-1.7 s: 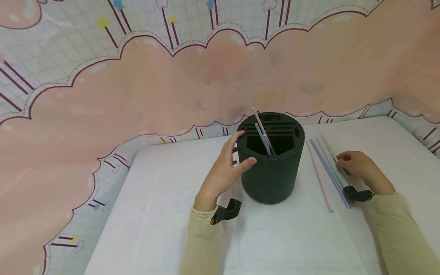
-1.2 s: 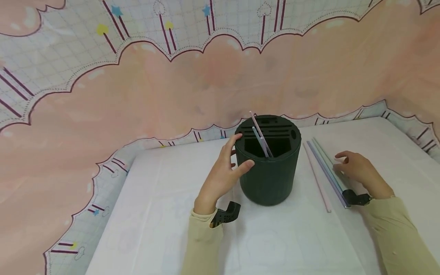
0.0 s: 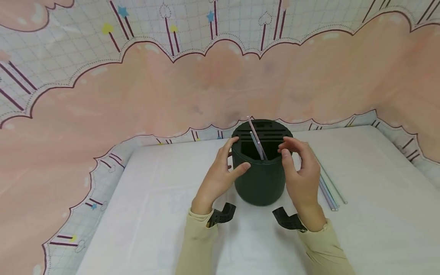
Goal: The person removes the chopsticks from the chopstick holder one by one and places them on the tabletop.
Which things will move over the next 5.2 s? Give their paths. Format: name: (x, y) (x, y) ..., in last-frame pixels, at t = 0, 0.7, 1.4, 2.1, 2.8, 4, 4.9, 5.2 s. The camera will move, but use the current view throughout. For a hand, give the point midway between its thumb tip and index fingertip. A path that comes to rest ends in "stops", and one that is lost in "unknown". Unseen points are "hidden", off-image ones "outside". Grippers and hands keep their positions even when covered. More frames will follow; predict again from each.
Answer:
purple straw-like chopstick: (261, 150) (263, 150) (275, 141) (298, 126) (332, 107) (315, 150) (311, 171) (306, 175)
right hand: (279, 145) (258, 153) (265, 147) (284, 128) (320, 102) (307, 139) (304, 160) (298, 164)

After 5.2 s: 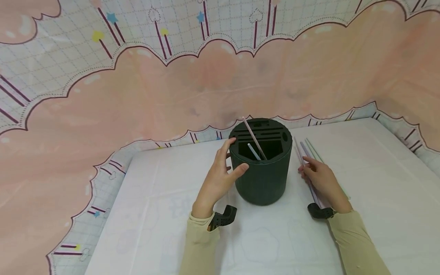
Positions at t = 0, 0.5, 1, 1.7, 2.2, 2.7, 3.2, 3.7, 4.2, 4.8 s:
pink straw-like chopstick: (255, 138) (255, 138) (255, 138) (255, 138) (255, 138) (255, 138) (252, 140) (252, 142) (264, 133) (363, 122)
right hand: (298, 161) (297, 164) (297, 167) (292, 158) (284, 127) (254, 132) (250, 146) (250, 147) (257, 134) (350, 118)

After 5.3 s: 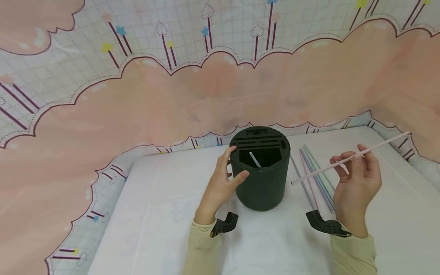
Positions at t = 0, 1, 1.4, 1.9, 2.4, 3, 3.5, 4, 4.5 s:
pink straw-like chopstick: (351, 157) (302, 177) (299, 173) (301, 170) (305, 184) stops
light blue straw-like chopstick: (255, 160) (255, 160) (255, 160) (255, 160) (255, 160) (255, 160) (255, 160) (257, 158) (295, 146)
right hand: (352, 151) (293, 168) (294, 175) (298, 176) (301, 155) (280, 154) (256, 167) (257, 167) (283, 152)

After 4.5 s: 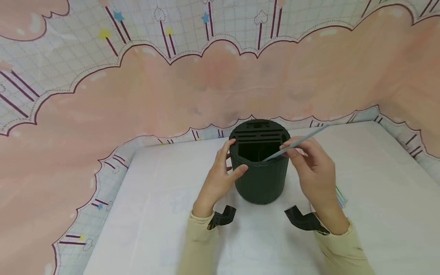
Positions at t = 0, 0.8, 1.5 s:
light blue straw-like chopstick: (296, 143) (341, 132) (299, 178)
right hand: (282, 148) (335, 124) (291, 161)

